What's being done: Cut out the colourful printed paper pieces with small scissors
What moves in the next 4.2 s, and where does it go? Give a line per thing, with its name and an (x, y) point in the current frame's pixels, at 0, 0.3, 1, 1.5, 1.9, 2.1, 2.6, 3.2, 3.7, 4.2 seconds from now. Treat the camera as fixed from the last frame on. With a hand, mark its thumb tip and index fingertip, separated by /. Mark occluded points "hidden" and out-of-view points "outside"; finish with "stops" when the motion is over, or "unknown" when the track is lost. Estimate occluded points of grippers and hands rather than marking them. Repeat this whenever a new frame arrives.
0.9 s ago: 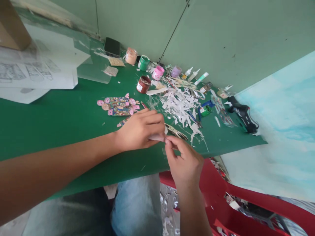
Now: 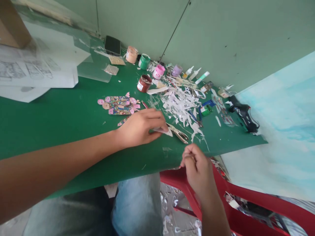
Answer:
colourful printed paper piece with white back: (165, 131) (158, 129) (156, 128) (158, 134) (154, 138) (154, 137) (154, 137) (156, 134) (154, 136) (155, 137)
metal plier-style hole punch: (178, 133) (178, 133) (167, 134) (172, 141) (171, 141) (171, 141) (172, 142) (173, 141) (170, 140) (170, 140)
left hand: (163, 129)/(166, 132) (156, 121)/(160, 118) (153, 123)/(157, 118) (150, 131)/(154, 134) (154, 145)/(153, 136) (153, 141)/(154, 136) (152, 142)/(155, 136) (152, 127)/(158, 134) (152, 128)/(151, 133) (150, 130)/(149, 135)
right hand: (186, 153)/(185, 159) (193, 154)/(187, 153) (169, 138)/(166, 134) (170, 143)/(169, 142) (170, 143)/(168, 142) (169, 143)/(167, 142) (171, 144)/(169, 142) (172, 144)/(171, 138) (175, 141)/(169, 139) (175, 142)/(169, 139)

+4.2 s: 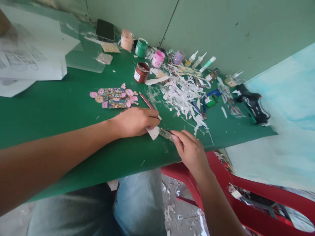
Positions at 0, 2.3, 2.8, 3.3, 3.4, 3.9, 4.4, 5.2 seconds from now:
metal plier-style hole punch: (169, 135) (171, 136) (172, 138) (179, 141) (180, 140) (177, 139) (173, 140) (175, 144)
left hand: (148, 124)/(147, 130) (150, 126)/(148, 132) (152, 124)/(151, 131) (159, 125)/(161, 134) (160, 124)/(161, 134) (158, 125)/(161, 135) (157, 127)/(156, 136) (160, 131)/(157, 138)
right hand: (175, 136)/(169, 133) (192, 110)/(187, 128) (169, 142)/(170, 145) (173, 144)/(173, 147) (174, 142)/(173, 146) (171, 142)/(171, 143) (169, 142)/(167, 144) (171, 146)/(168, 146)

